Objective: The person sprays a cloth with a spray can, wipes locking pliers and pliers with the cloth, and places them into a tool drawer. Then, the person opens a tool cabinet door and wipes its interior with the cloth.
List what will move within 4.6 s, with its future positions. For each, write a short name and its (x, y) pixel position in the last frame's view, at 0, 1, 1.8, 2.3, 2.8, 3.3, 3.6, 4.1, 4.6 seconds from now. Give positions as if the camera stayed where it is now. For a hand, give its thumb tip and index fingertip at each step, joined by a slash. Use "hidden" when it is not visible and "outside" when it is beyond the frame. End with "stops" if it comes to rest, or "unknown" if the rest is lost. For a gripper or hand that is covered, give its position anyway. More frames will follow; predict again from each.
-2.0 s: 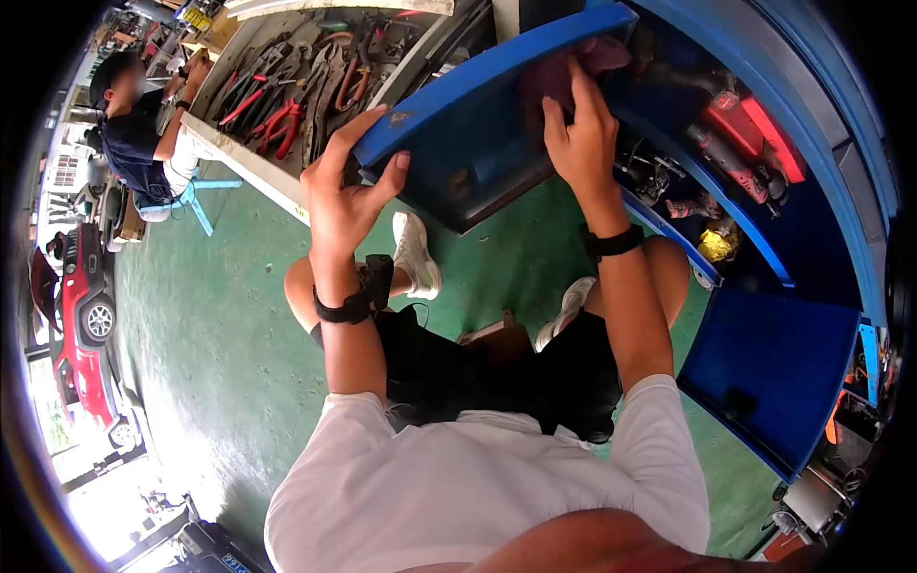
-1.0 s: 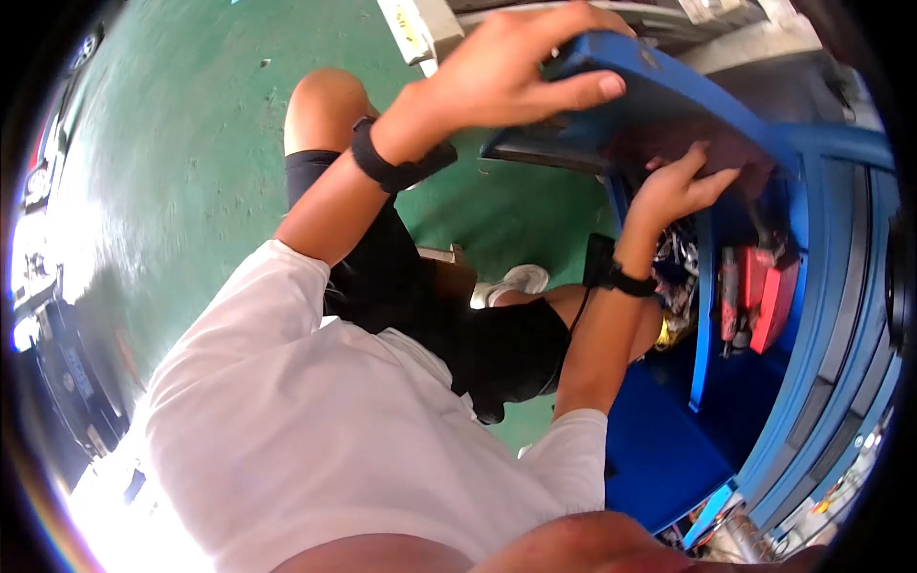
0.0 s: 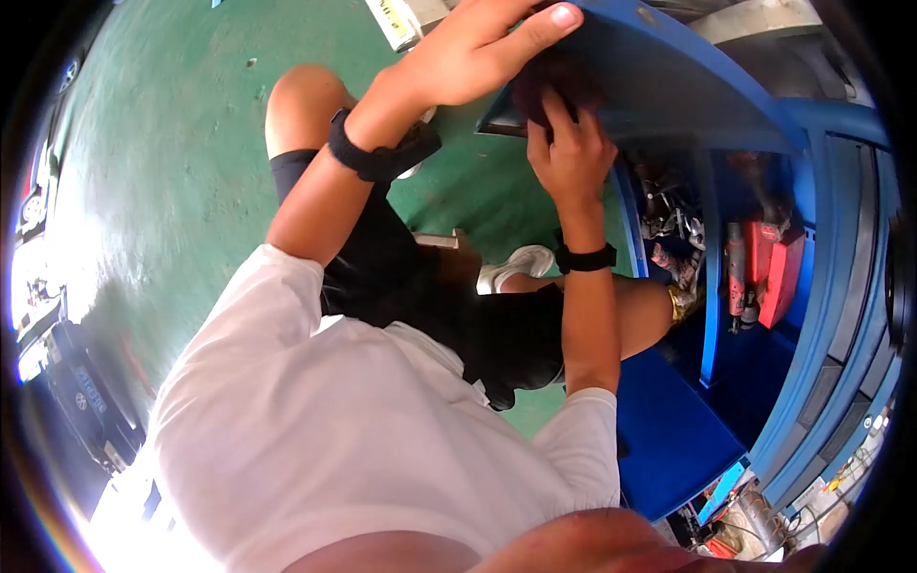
dark red cloth: (556, 86) (665, 143) (576, 159) (582, 159) (507, 152) (583, 162) (519, 152) (550, 155) (531, 146)
blue metal cabinet door: (638, 83) (643, 111) (646, 117) (651, 112) (647, 116) (646, 111) (646, 112) (640, 112) (638, 122)
left hand: (571, 12)/(568, 6) (571, 10)/outside (551, 0)/outside (556, 17)/outside (544, 21)/outside (553, 35)/outside (557, 26)/outside (538, 18)/outside (541, 20)/outside
right hand: (536, 115)/(543, 84) (653, 141)/(684, 143) (605, 134)/(601, 137) (591, 135)/(593, 143) (490, 161)/(508, 133) (581, 147)/(592, 145) (516, 145)/(530, 134) (546, 147)/(551, 144) (525, 143)/(534, 134)

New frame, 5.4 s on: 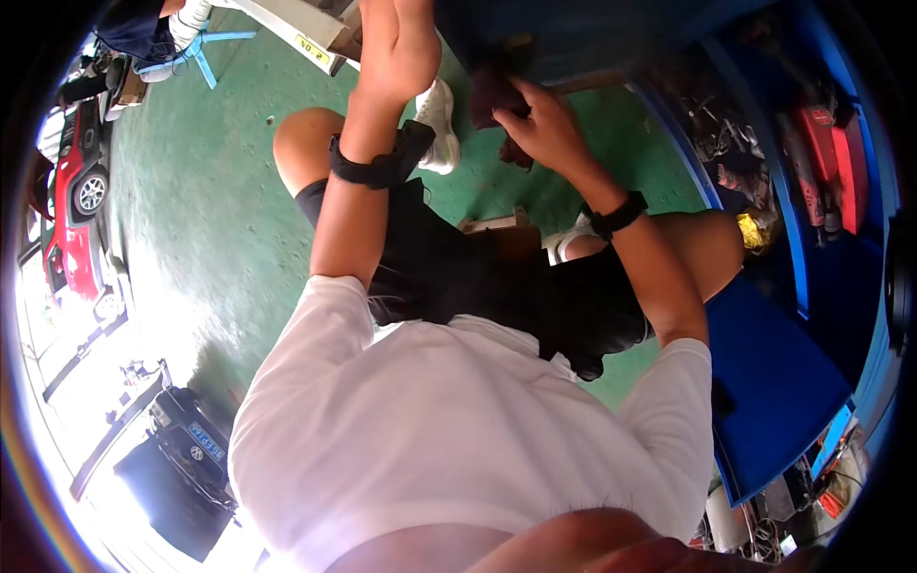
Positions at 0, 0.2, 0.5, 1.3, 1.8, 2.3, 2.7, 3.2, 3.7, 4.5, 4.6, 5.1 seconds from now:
dark red cloth: (497, 103) (495, 96) (492, 89) (531, 63) (679, 65) (675, 35) (609, 74) (572, 88) (618, 80) (612, 76) (606, 81) (598, 91)
blue metal cabinet door: (573, 32) (573, 32) (569, 28) (571, 9) (576, 3) (576, 7) (578, 8) (567, 9) (567, 13) (571, 16) (571, 16) (565, 22)
left hand: outside outside outside outside (409, 3)/outside (408, 4)/outside (395, 0)/outside outside (392, 9)/outside outside (360, 5)/outside (332, 11)/outside
right hand: (492, 114)/(499, 72) (495, 118)/(503, 85) (489, 114)/(491, 69) (544, 88)/(548, 46) (682, 83)/(687, 68) (661, 36)/(693, 29) (609, 57)/(627, 56) (586, 58)/(577, 64) (633, 59)/(642, 66) (595, 74)/(645, 60) (594, 72)/(639, 58) (593, 72)/(607, 65)

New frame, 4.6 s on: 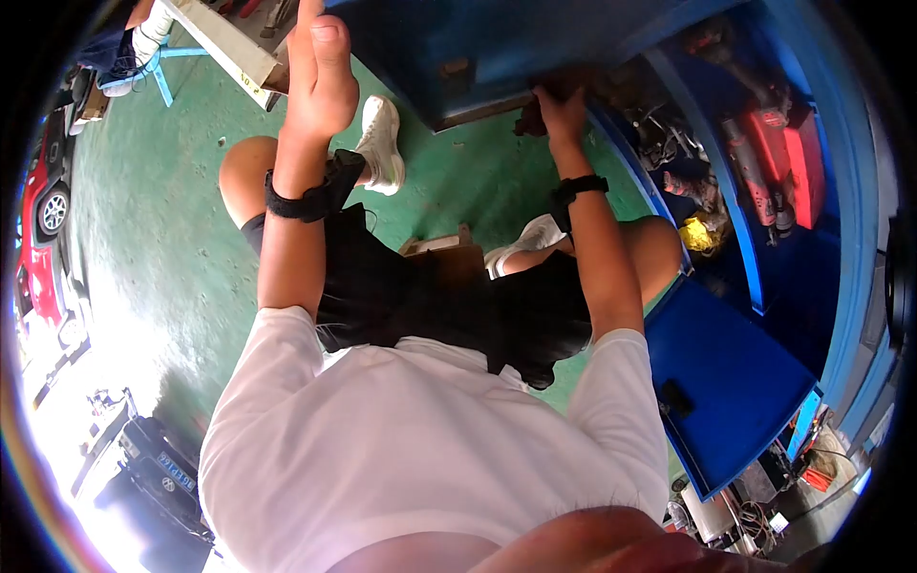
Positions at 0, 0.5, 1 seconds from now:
dark red cloth: (547, 97) (540, 107) (488, 128)
left hand: (292, 42)/outside (269, 45)/outside (272, 39)/outside
right hand: (535, 89)/(582, 72) (535, 89)/(550, 81) (475, 122)/(478, 118)

